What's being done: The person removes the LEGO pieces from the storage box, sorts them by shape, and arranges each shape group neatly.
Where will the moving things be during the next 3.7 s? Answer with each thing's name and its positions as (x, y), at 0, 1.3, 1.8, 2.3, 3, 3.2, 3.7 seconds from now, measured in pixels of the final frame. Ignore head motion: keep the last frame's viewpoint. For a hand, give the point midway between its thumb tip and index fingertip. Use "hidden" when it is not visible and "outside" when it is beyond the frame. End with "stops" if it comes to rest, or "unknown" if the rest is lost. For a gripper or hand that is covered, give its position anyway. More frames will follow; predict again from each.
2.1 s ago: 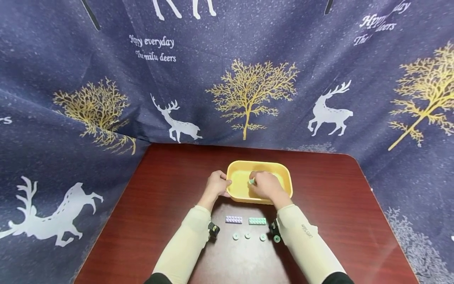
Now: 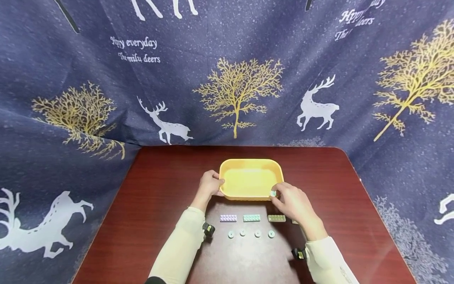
small round teal LEGO piece: (273, 193) (286, 221) (286, 225) (286, 231) stops
right hand: (273, 196) (285, 224) (286, 228) (286, 235) stops

